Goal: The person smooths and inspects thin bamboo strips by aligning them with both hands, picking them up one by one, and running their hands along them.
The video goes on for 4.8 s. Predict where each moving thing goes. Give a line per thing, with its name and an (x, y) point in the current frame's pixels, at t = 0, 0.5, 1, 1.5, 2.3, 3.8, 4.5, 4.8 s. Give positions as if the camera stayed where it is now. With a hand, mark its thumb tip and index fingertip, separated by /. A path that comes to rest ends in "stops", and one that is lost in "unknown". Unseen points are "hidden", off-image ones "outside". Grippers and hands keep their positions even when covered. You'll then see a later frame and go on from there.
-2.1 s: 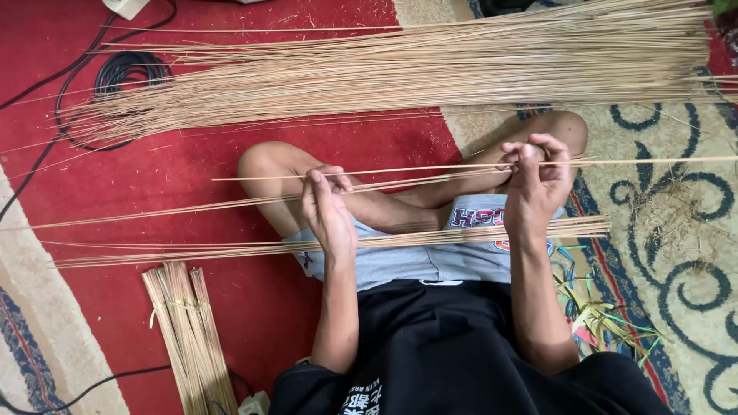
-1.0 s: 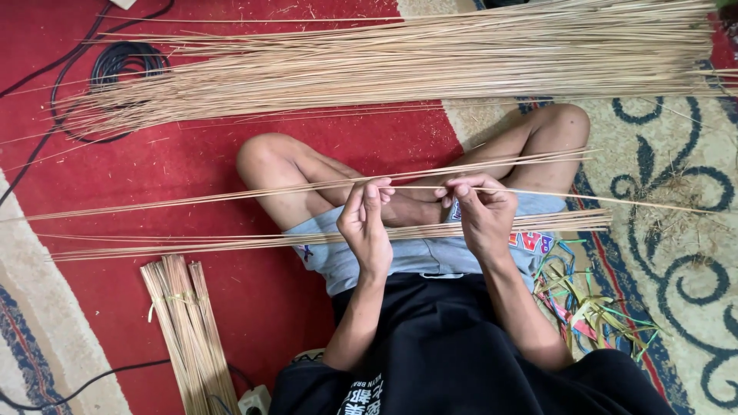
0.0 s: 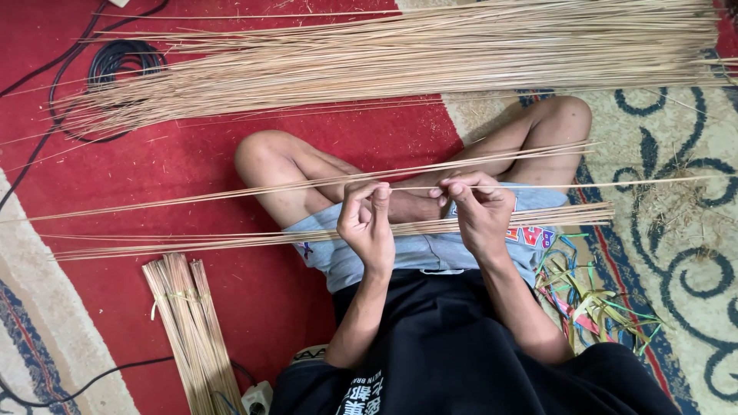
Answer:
thin bamboo strip: (544, 187) (555, 193) (544, 176) (543, 183) (535, 180) (539, 180) (516, 174) (528, 176)
left hand: (386, 186)/(389, 186) (388, 194)/(391, 194) (389, 202)/(390, 206) (379, 197)/(382, 199) (375, 196)/(381, 199) (393, 204)/(398, 205) (352, 194)/(365, 197) (386, 194)/(396, 196)
right hand: (451, 184)/(444, 183) (420, 193)/(417, 190) (400, 206)/(396, 207) (390, 203)/(382, 209) (407, 209)/(400, 193) (411, 205)/(409, 215) (431, 197)/(426, 197) (427, 192)/(421, 191)

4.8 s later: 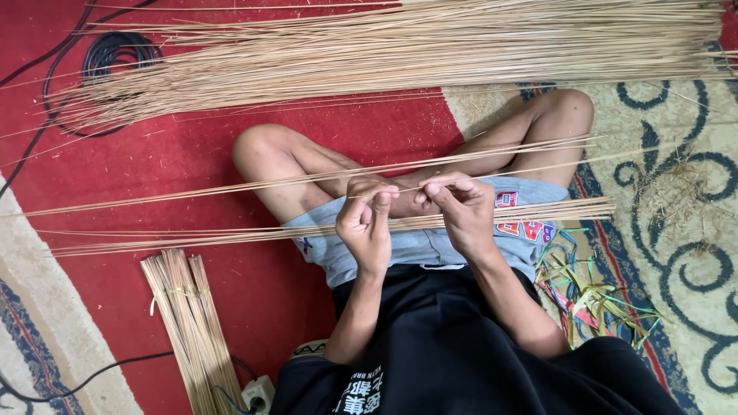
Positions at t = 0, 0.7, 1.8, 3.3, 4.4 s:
thin bamboo strip: (530, 169) (536, 163) (524, 188) stops
right hand: (428, 187)/(422, 185) (430, 183)/(422, 184) (409, 198)/(404, 195) (432, 184)/(428, 174) (428, 186)/(426, 177)

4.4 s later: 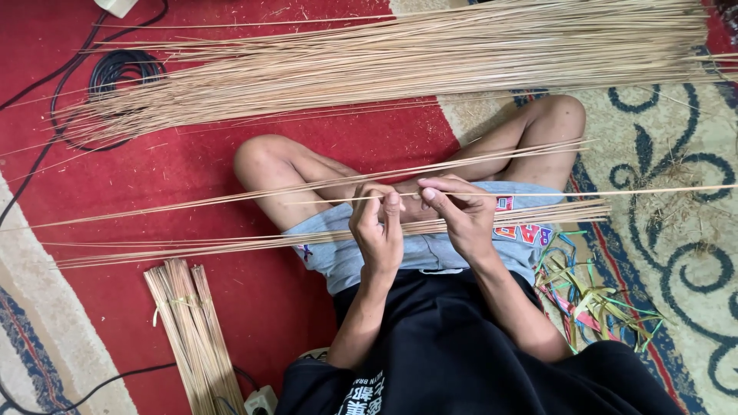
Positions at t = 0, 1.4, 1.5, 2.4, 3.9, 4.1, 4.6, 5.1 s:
thin bamboo strip: (513, 194) (477, 176) (476, 180) (469, 188) (440, 183) (433, 183) (411, 190) (412, 188)
left hand: (395, 192)/(403, 204) (377, 188)/(402, 190) (384, 187)/(408, 188) (397, 188)/(416, 189) (378, 181)/(397, 185) (370, 182)/(393, 176) (385, 189)/(409, 188) (386, 184)/(405, 186)
right hand: (422, 192)/(420, 183) (433, 187)/(429, 178) (436, 185)/(431, 183) (433, 188)/(431, 174) (442, 179)/(440, 167) (447, 180)/(442, 168) (438, 185)/(434, 173) (445, 180)/(443, 166)

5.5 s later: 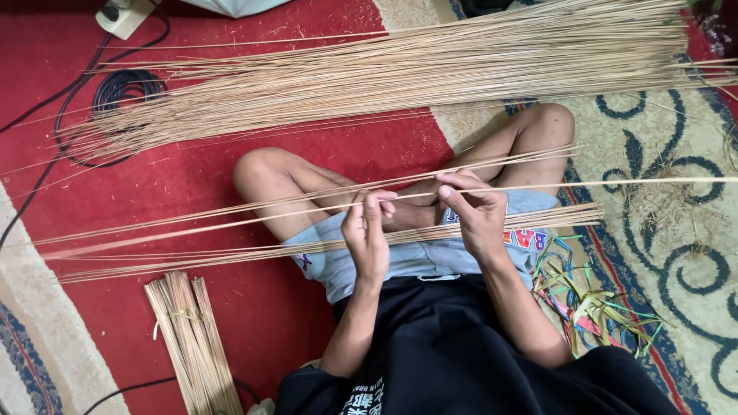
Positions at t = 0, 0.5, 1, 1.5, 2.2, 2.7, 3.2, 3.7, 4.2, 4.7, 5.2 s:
thin bamboo strip: (398, 197) (389, 194) (368, 195) (377, 193) (365, 198) (363, 201) (368, 200) (350, 205) (364, 203) (361, 209) (349, 207)
left hand: (374, 195)/(399, 197) (363, 189)/(385, 188) (369, 187)/(395, 190) (358, 188)/(378, 185) (368, 190)/(384, 187) (377, 192)/(391, 192) (371, 192)/(387, 195) (372, 194)/(387, 191) (376, 194)/(392, 194) (395, 199)/(409, 199) (378, 196)/(396, 195)
right hand: (439, 189)/(438, 175) (439, 188)/(440, 171) (443, 187)/(439, 171) (440, 186)/(436, 173) (447, 185)/(441, 174) (420, 205)/(417, 199) (419, 200)/(417, 206) (429, 194)/(423, 199) (409, 208)/(412, 190) (435, 190)/(427, 196) (421, 199)/(417, 188)

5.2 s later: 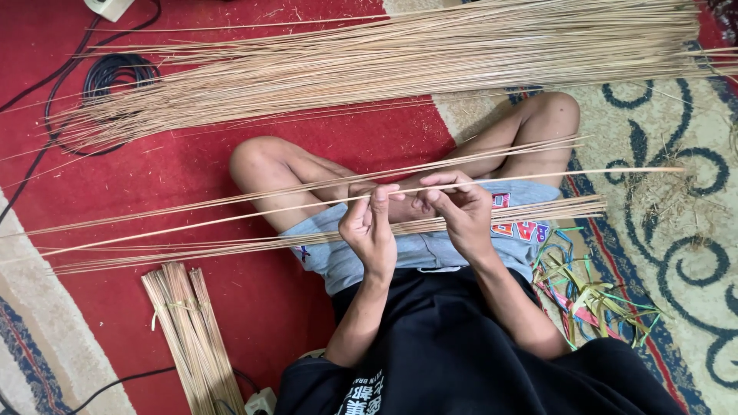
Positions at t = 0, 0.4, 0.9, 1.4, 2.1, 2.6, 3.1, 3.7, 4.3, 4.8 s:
thin bamboo strip: (352, 199) (368, 198) (363, 222) (371, 200) (341, 213) (330, 223) (324, 220) (329, 220) (330, 212) (335, 206)
left hand: (381, 189)/(399, 187) (380, 189)/(400, 190) (408, 199)/(424, 197) (379, 192)/(398, 190) (387, 195)/(404, 191) (392, 196)/(408, 191) (391, 194)/(404, 191) (397, 198)/(410, 196) (391, 199)/(406, 196) (375, 195)/(393, 195)
right hand: (425, 191)/(421, 180) (425, 196)/(429, 185) (454, 181)/(446, 187) (452, 182)/(429, 177) (433, 186)/(430, 183) (433, 186)/(431, 187) (429, 189)/(426, 190) (437, 190)/(435, 194) (437, 193)/(437, 198) (445, 195)/(441, 198)

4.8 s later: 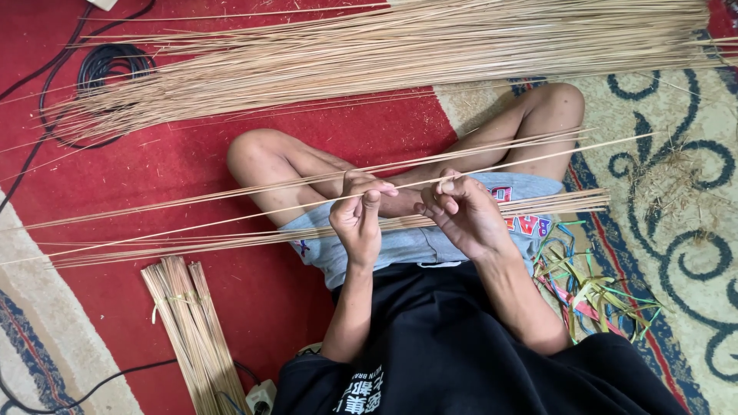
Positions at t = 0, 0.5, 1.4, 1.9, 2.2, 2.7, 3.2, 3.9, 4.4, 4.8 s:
thin bamboo strip: (334, 199) (354, 188) (322, 203) (327, 211) (327, 210) (351, 194) (368, 192) (380, 195) (361, 195) (364, 195)
left hand: (375, 188)/(394, 188) (359, 184)/(380, 184) (377, 186)/(392, 184) (388, 191)/(404, 186) (387, 193)/(403, 188) (366, 189)/(386, 185) (389, 183)/(401, 183) (405, 186)/(418, 186) (397, 186)/(410, 186) (400, 185)/(409, 185)
right hand: (447, 188)/(443, 191) (429, 184)/(425, 174) (429, 179)/(427, 182) (438, 179)/(438, 183) (443, 180)/(441, 188) (459, 173)/(453, 177) (435, 183)/(429, 176) (436, 185)/(433, 185) (451, 184)/(434, 168) (436, 193)/(437, 184)

